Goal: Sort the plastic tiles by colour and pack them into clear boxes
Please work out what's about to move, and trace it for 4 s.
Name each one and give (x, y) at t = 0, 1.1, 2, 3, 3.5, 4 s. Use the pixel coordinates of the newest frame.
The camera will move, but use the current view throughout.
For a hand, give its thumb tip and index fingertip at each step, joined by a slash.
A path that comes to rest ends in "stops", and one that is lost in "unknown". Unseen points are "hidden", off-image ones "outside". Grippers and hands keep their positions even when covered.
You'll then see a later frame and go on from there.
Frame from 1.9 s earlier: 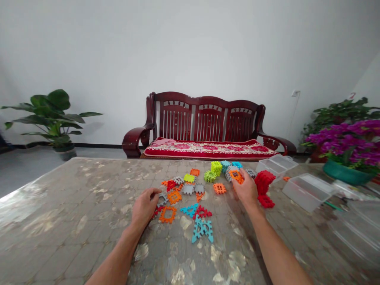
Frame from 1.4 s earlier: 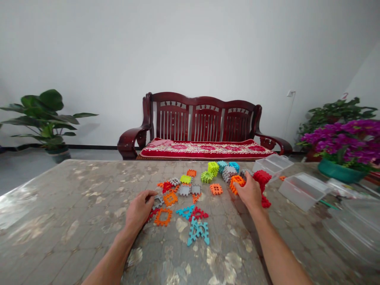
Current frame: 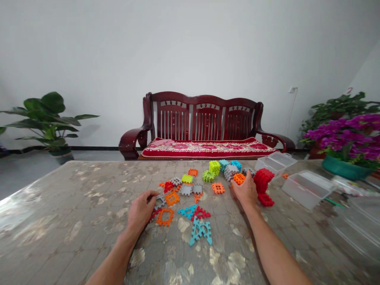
orange square frame tile: (172, 198) (172, 198) (168, 203) (172, 205) (173, 205) (230, 174)
right hand: (234, 179)/(248, 170) (178, 204)/(173, 201) (172, 205)/(167, 207) (175, 212)/(173, 198) (180, 211)/(175, 195) (232, 179)/(232, 165)

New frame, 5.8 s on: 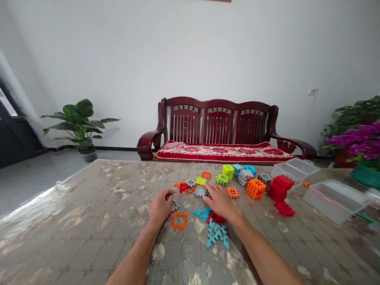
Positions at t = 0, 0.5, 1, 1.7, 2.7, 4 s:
orange perforated square tile: (206, 175) (206, 175) (196, 182) (200, 184) (235, 192) (232, 189)
grey solid square tile: (201, 192) (192, 203) (191, 211) stops
grey square frame tile: (208, 196) (203, 202) stops
lime green square tile: (201, 181) (199, 182) (191, 191) stops
grey lattice square tile: (190, 183) (190, 183) (182, 187) stops
right hand: (206, 197)/(203, 187) (198, 186)/(197, 179) (199, 186)/(194, 184) (203, 186)/(198, 181) (241, 199)/(237, 187) (229, 194)/(238, 181)

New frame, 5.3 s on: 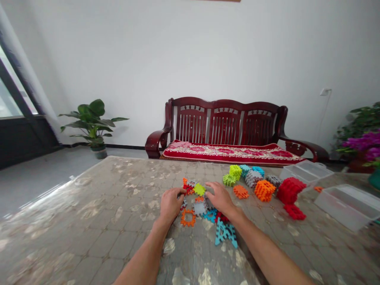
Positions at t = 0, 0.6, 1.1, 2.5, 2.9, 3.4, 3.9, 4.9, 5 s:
orange tile with round hole: hidden hidden hidden hidden (192, 197) (216, 183) (239, 189) stops
lime green square tile: (199, 189) (208, 188) (212, 188) stops
red triangular tile: (188, 188) (188, 188) (185, 191) (178, 188) (179, 188) stops
left hand: (181, 196)/(186, 193) (175, 195)/(179, 192) (179, 196)/(182, 189) (173, 192)/(175, 185) stops
right hand: (208, 193)/(205, 184) (208, 191)/(204, 183) (193, 193)/(189, 192) (196, 189)/(192, 185) (195, 200)/(195, 195) (215, 186)/(216, 180) (239, 188)/(244, 182) (238, 192)/(246, 184) (234, 194)/(237, 185)

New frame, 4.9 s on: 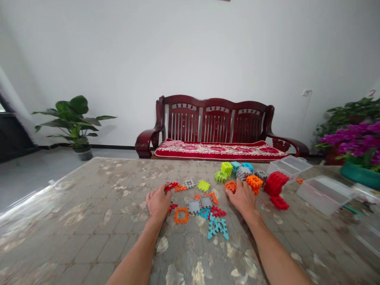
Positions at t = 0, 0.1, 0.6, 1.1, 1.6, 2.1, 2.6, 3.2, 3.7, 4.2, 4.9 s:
orange square frame tile: (181, 215) (181, 215) (179, 214) (220, 190) (233, 206) (232, 205) (233, 203) (256, 179) stops
left hand: (167, 191)/(168, 185) (168, 191)/(169, 185) (170, 191)/(171, 186) (170, 190)/(171, 186) (170, 190)/(171, 186) (169, 191)/(171, 186) (169, 190)/(170, 186) (170, 190)/(170, 186) (168, 190)/(170, 186) (167, 190)/(169, 184) (194, 210)/(197, 199)
right hand: (229, 188)/(236, 180) (225, 190)/(228, 181) (181, 222)/(179, 211) (223, 197)/(215, 183) (246, 214)/(232, 199) (234, 210)/(230, 195) (238, 208)/(235, 192) (258, 181)/(261, 171) (233, 191)/(229, 188) (217, 201)/(211, 190) (212, 206)/(203, 196)

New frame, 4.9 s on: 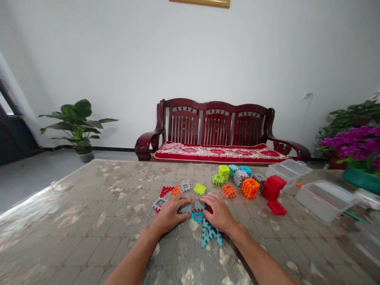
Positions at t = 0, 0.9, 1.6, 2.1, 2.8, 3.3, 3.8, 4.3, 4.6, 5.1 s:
grey solid square tile: (186, 208) (186, 191) (229, 173) (240, 173) stops
grey square frame tile: (199, 205) (204, 197) (204, 197) (204, 197) (206, 194) (207, 193) (256, 168) (260, 172) (257, 176) (257, 176)
left hand: (188, 214)/(193, 203) (183, 194)/(182, 184) (156, 184)/(156, 177) (153, 189)/(154, 184) (154, 190)/(157, 186) (155, 189)/(157, 186) (155, 190)/(158, 187) (154, 190)/(157, 187) (155, 190)/(158, 187) (160, 192)/(162, 187)
right hand: (207, 210)/(199, 200) (202, 202)/(199, 189) (228, 177)/(230, 170) (241, 172)/(244, 170) (206, 202)/(201, 191) (208, 199)/(206, 191) (254, 170)/(258, 163) (261, 174)/(266, 169) (262, 167)/(265, 164) (209, 191)/(203, 183)

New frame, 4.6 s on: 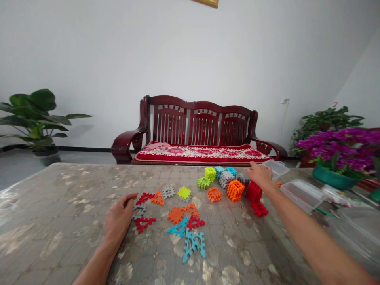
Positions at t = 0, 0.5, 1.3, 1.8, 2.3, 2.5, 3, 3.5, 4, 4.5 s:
grey perforated square tile: (185, 199) (185, 199) (192, 197) (191, 197) (186, 202) (184, 201) (183, 200) (186, 197) (191, 193) (230, 170)
red triangular tile: (146, 198) (146, 198) (156, 200) stops
left hand: (132, 199)/(137, 194) (139, 201)/(142, 194) (151, 204)/(158, 201) (149, 204)/(156, 201) stops
right hand: (247, 168)/(250, 165) (194, 196)/(188, 188) (193, 193)/(191, 199) (192, 198)/(193, 191) (191, 207)/(185, 192) (185, 205)/(187, 191) (185, 202)/(184, 192) (186, 200)/(188, 192) (191, 196)/(191, 185) (228, 173)/(231, 165)

